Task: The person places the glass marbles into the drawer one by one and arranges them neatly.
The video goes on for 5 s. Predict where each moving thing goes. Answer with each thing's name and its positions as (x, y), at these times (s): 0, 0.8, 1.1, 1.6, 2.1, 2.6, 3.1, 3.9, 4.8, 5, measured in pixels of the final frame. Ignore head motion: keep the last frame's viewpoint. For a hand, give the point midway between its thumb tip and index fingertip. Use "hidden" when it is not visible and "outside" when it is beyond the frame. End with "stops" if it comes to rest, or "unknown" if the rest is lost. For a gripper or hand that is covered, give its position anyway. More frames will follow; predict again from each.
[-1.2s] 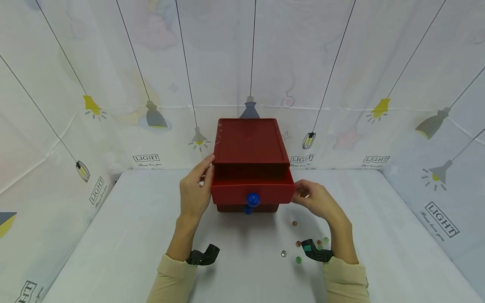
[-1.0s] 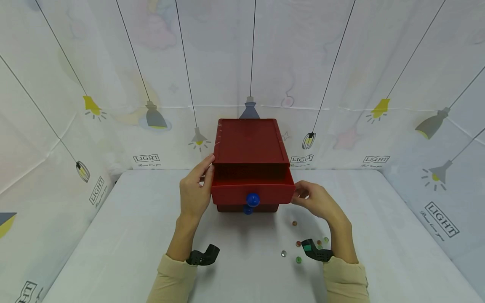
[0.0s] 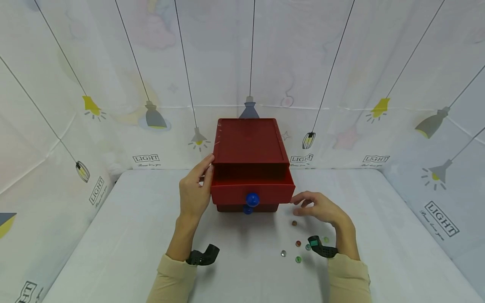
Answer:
brown glass marble: (294, 224) (294, 224) (294, 224) (293, 224) (292, 223) (292, 221) (292, 220) (292, 217) (294, 211) (295, 209)
right hand: (298, 206) (297, 217) (297, 219) (297, 221) (297, 220) (297, 217) (297, 216) (298, 214) (299, 209) (300, 208)

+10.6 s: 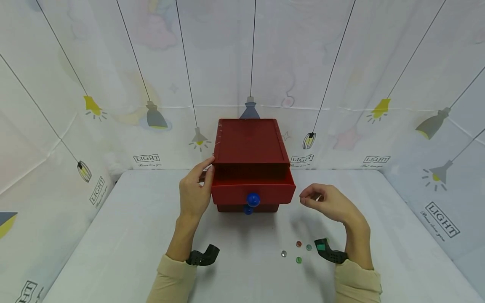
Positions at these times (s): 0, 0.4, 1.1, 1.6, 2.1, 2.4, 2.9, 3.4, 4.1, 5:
brown glass marble: (302, 198) (302, 196) (303, 193) (304, 188) (306, 182) (306, 181) (305, 180) (303, 181) (298, 183) (298, 182)
right hand: (306, 199) (306, 198) (306, 195) (307, 191) (310, 185) (311, 183) (309, 183) (307, 183) (302, 185) (303, 184)

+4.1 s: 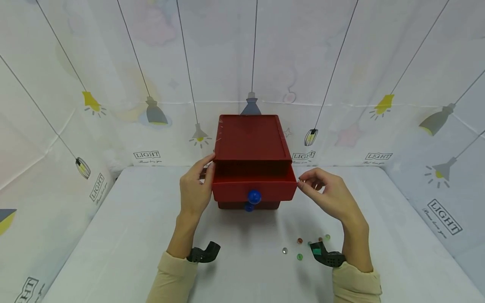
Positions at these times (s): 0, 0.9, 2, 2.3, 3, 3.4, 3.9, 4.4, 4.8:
right hand: (304, 183) (305, 181) (295, 177) (295, 177) (303, 175) (309, 174) (311, 176) (305, 186) (301, 201)

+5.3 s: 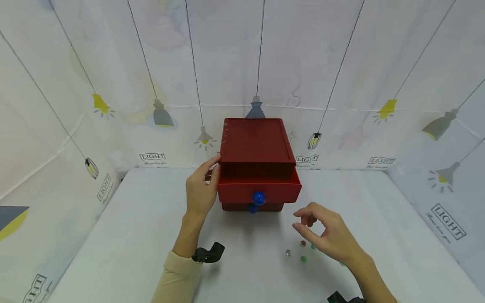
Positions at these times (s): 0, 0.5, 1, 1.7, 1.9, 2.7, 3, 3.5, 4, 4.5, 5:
right hand: (300, 221) (292, 230) (285, 237) (282, 246) (283, 247) (290, 250) stops

